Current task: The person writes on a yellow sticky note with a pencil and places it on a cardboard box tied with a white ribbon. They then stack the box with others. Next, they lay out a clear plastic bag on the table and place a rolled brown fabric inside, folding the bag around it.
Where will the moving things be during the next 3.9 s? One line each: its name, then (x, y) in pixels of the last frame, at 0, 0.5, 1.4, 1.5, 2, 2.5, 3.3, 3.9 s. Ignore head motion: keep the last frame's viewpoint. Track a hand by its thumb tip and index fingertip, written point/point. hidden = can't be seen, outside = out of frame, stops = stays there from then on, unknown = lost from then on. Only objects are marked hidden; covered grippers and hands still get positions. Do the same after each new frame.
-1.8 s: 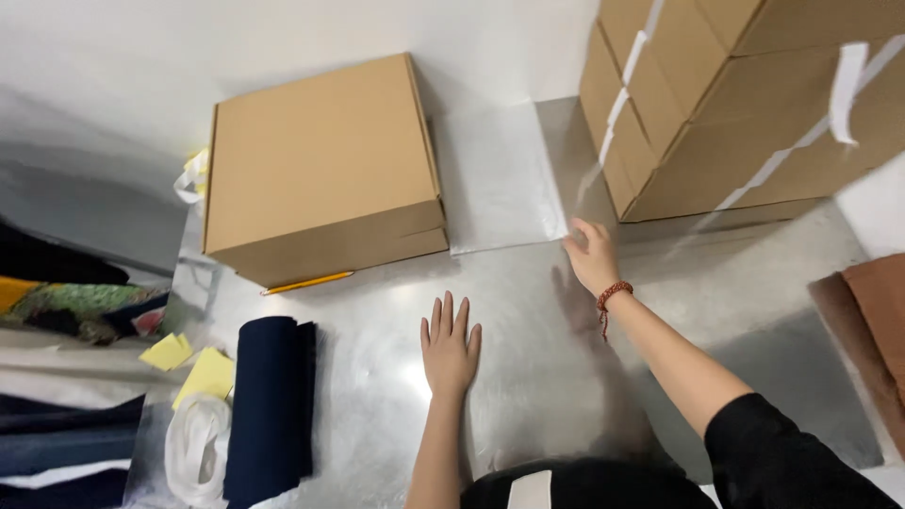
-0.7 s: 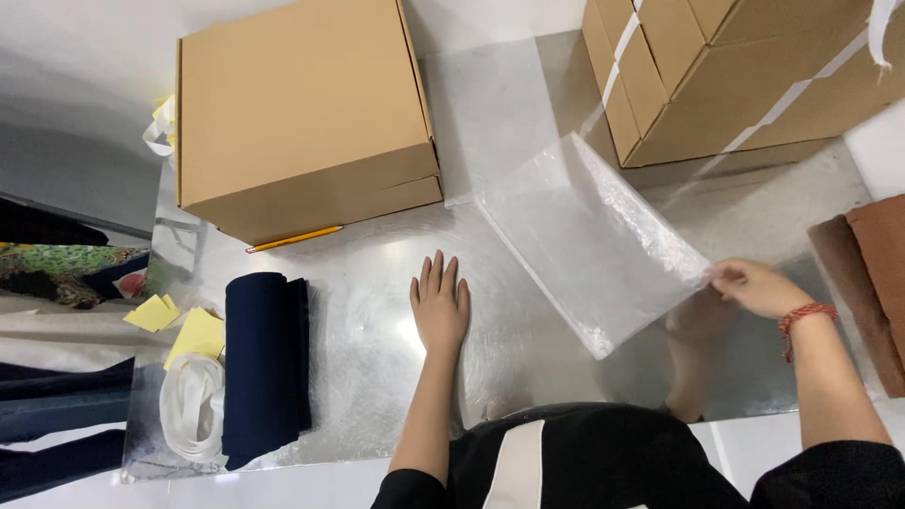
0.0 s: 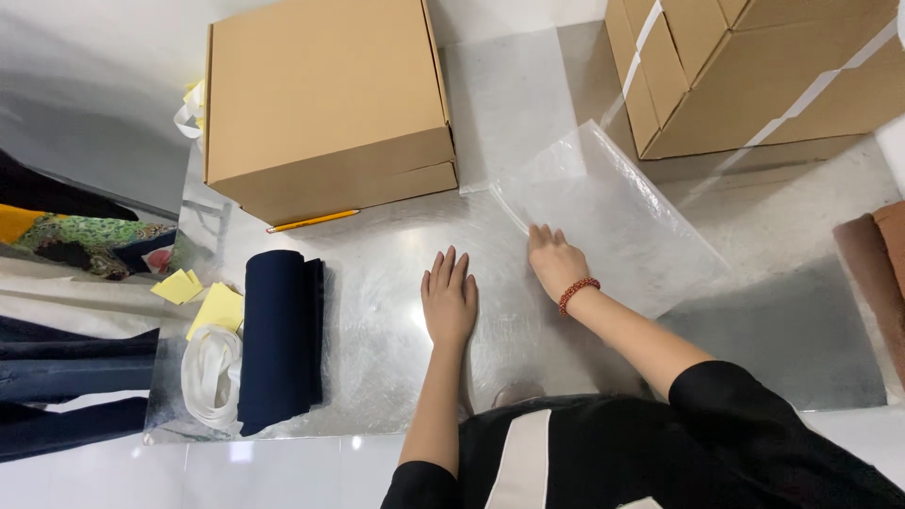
clear plastic bag: (605, 229) (599, 264) (573, 266) (573, 265) (569, 265) (571, 267) (577, 172) (572, 172)
left hand: (471, 278)/(466, 257) (479, 274)/(475, 268) (507, 291)/(503, 286) (507, 290)/(502, 284) (504, 289)/(500, 284) (494, 285)/(493, 289) (547, 57)/(565, 42) (523, 75)/(555, 54)
right hand: (539, 259)/(533, 228) (557, 287)/(550, 275) (513, 279)/(520, 269) (513, 281)/(520, 271) (518, 286)/(519, 270) (546, 263)/(542, 242) (634, 261)/(622, 249) (603, 275)/(588, 271)

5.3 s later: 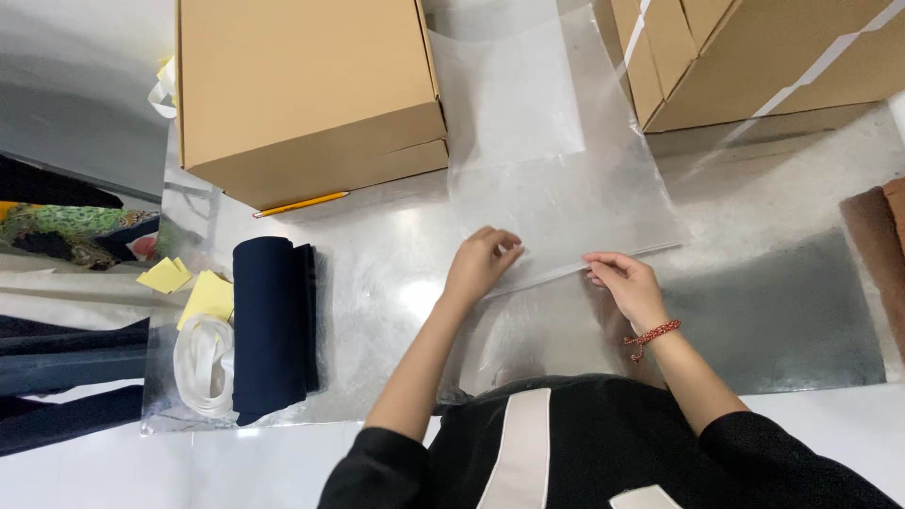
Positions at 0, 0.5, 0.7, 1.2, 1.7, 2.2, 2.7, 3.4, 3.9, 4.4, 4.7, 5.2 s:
clear plastic bag: (549, 153) (549, 153) (550, 155) (550, 156) (550, 154) (544, 158) (541, 156) (553, 172) (558, 190) (554, 210) (550, 219) (581, 250)
rolled brown fabric: (896, 212) (896, 212) (896, 212) (896, 212) (896, 212) (896, 212) (896, 212) (896, 212) (896, 212) (896, 212) (896, 212) outside
left hand: (519, 252)/(520, 244) (511, 294)/(506, 281) (511, 291)/(506, 282) (504, 292)/(508, 283) (503, 289)/(507, 277) (499, 292)/(505, 275) (497, 294)/(483, 258) (534, 311)/(523, 272) (560, 319)/(563, 283) (564, 345)/(571, 308) (577, 339)/(589, 302) (575, 353)/(601, 323)
right hand: (594, 265)/(587, 255) (593, 262)/(588, 253) (593, 264)/(587, 255) (592, 265)/(587, 256) (525, 312)/(508, 290) (551, 290)/(551, 256) (577, 261)/(603, 221) (584, 323)/(627, 271) (558, 308)/(573, 268) (550, 228)/(567, 171) (585, 323)/(583, 287) outside

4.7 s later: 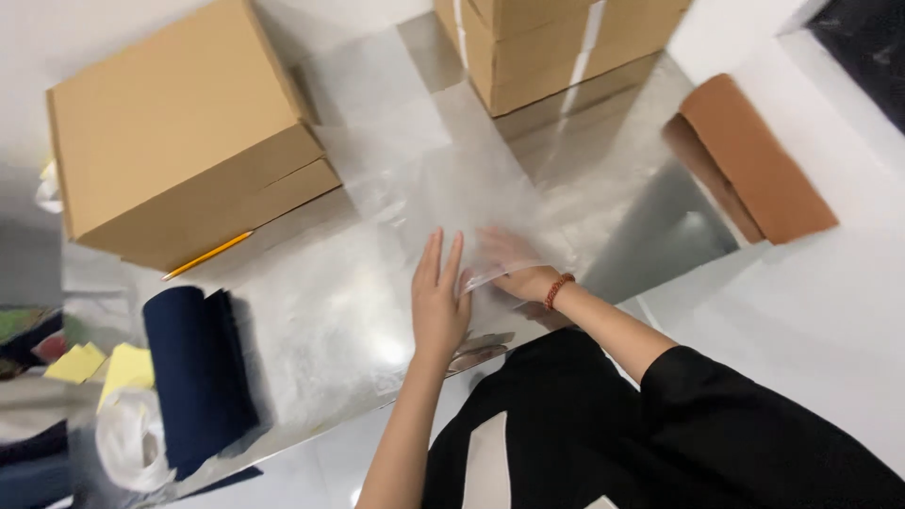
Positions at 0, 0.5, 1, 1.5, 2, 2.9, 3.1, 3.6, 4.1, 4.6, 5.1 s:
clear plastic bag: (441, 201) (476, 220) (463, 221) (463, 221) (463, 221) (462, 231) (458, 225) (464, 212) (456, 210) (463, 203) (476, 211)
rolled brown fabric: (756, 160) (757, 152) (728, 153) (599, 206) (511, 261) (581, 227) (577, 237) (551, 317) (494, 268) (479, 229) (483, 220)
left hand: (466, 273)/(460, 234) (476, 293)/(486, 258) (463, 314)/(474, 283) (524, 278)/(515, 263) (442, 245)/(445, 243) (486, 344)/(484, 309) (473, 333)/(474, 321) (427, 309)/(432, 254) (427, 318)/(437, 262) (451, 322)/(472, 292) (439, 312)/(439, 326)
right hand: (483, 269)/(474, 241) (771, 191)/(790, 168) (724, 217)/(766, 198) (627, 254)/(615, 233) (595, 251)/(570, 255) (584, 209)/(562, 218) (576, 227)/(569, 223) (533, 331)/(540, 321) (497, 237)/(488, 253) (476, 211)/(464, 236) (509, 216)/(555, 197)

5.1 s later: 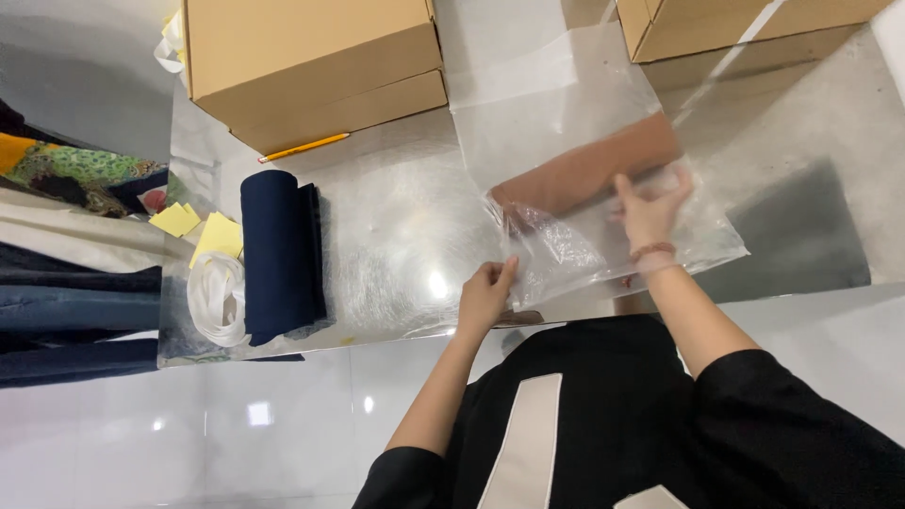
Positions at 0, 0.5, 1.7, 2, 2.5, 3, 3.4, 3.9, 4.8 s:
clear plastic bag: (573, 163) (581, 175) (567, 189) (562, 189) (557, 188) (562, 191) (559, 198) (552, 199) (559, 195)
rolled brown fabric: (587, 173) (605, 185) (584, 208) (570, 196) (535, 133) (518, 89) (519, 88) (519, 88) (524, 93)
left hand: (518, 256)/(509, 270) (516, 273)/(509, 290) (518, 269)/(473, 246) (516, 269)/(467, 248) (521, 273)/(467, 254) (517, 271)/(464, 258) (496, 265)/(469, 255) (478, 264)/(487, 273) (476, 275)/(487, 284)
right hand: (614, 175)/(673, 166) (655, 229)/(712, 200) (560, 278)/(555, 247) (550, 259)/(540, 233) (515, 187)/(505, 167) (509, 147)/(491, 125) (577, 195)/(584, 165) (626, 288)/(624, 249) (469, 148)/(453, 144)

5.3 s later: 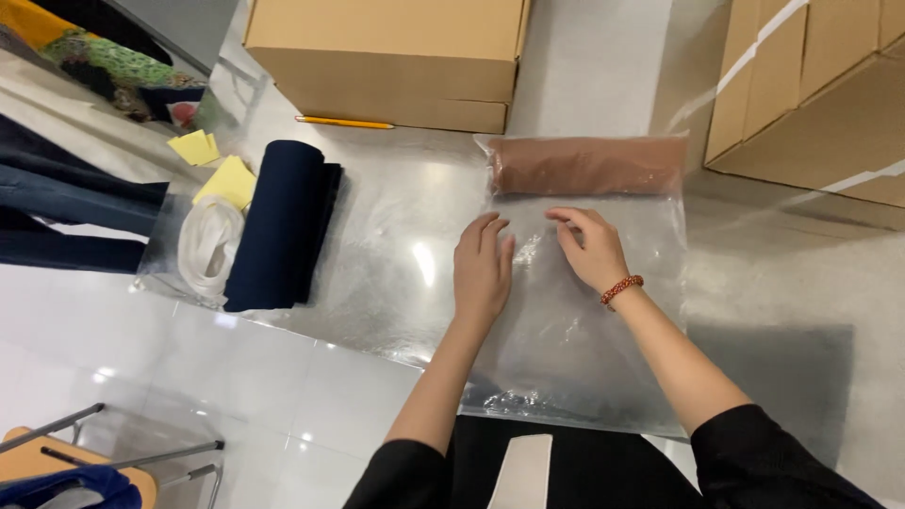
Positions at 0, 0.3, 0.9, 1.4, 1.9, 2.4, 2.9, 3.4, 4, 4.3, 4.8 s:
clear plastic bag: (580, 283) (580, 272) (582, 274) (582, 274) (578, 270) (578, 280) (580, 308) (575, 316) (568, 320) (568, 326) (566, 330)
left hand: (509, 237)/(503, 221) (548, 218)/(537, 183) (540, 242)/(535, 209) (536, 242)/(526, 209) (526, 262)/(506, 225) (512, 287)/(490, 251) (476, 392)/(449, 371) (448, 393)/(441, 384) (491, 408)/(497, 399) (547, 425)/(554, 420) (630, 453)/(626, 453)
right hand: (562, 228)/(547, 215) (605, 206)/(603, 180) (547, 238)/(546, 214) (627, 234)/(635, 207) (544, 289)/(556, 253) (635, 384)/(677, 361) (674, 420)/(686, 413) (671, 463)/(671, 455) (650, 477)/(649, 468) (647, 477)/(645, 467) (640, 476)/(638, 467)

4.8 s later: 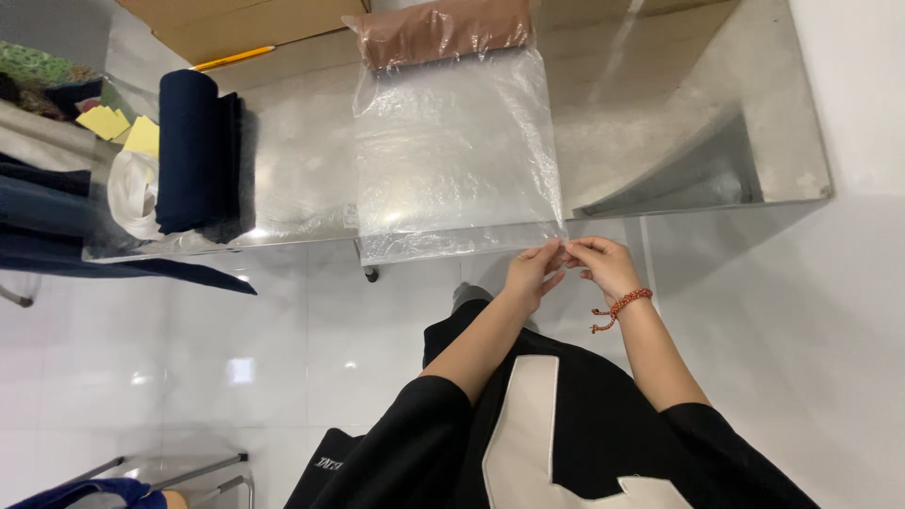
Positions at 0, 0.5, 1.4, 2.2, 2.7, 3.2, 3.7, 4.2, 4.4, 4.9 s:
clear plastic bag: (455, 134) (450, 123) (443, 115) outside (441, 70) (442, 82) (442, 85) (441, 100) (439, 104) (439, 115)
rolled brown fabric: (445, 31) (445, 31) (445, 31) outside (463, 67) (458, 74) (458, 78) (458, 87) (451, 82) (456, 88)
left hand: (557, 240)/(560, 248) (459, 244)/(466, 249) (359, 139)/(359, 141) outside (349, 155)/(357, 162) (356, 148)/(359, 161) (356, 149)/(354, 163) (349, 163)/(347, 179) stops
right hand: (566, 247)/(566, 245) (575, 200)/(581, 212) (533, 110)/(545, 113) outside (556, 127)/(551, 135) (547, 125)/(549, 136) (548, 147)/(552, 156) (550, 175)/(572, 174) (501, 56)/(520, 68) (447, 52)/(471, 68)

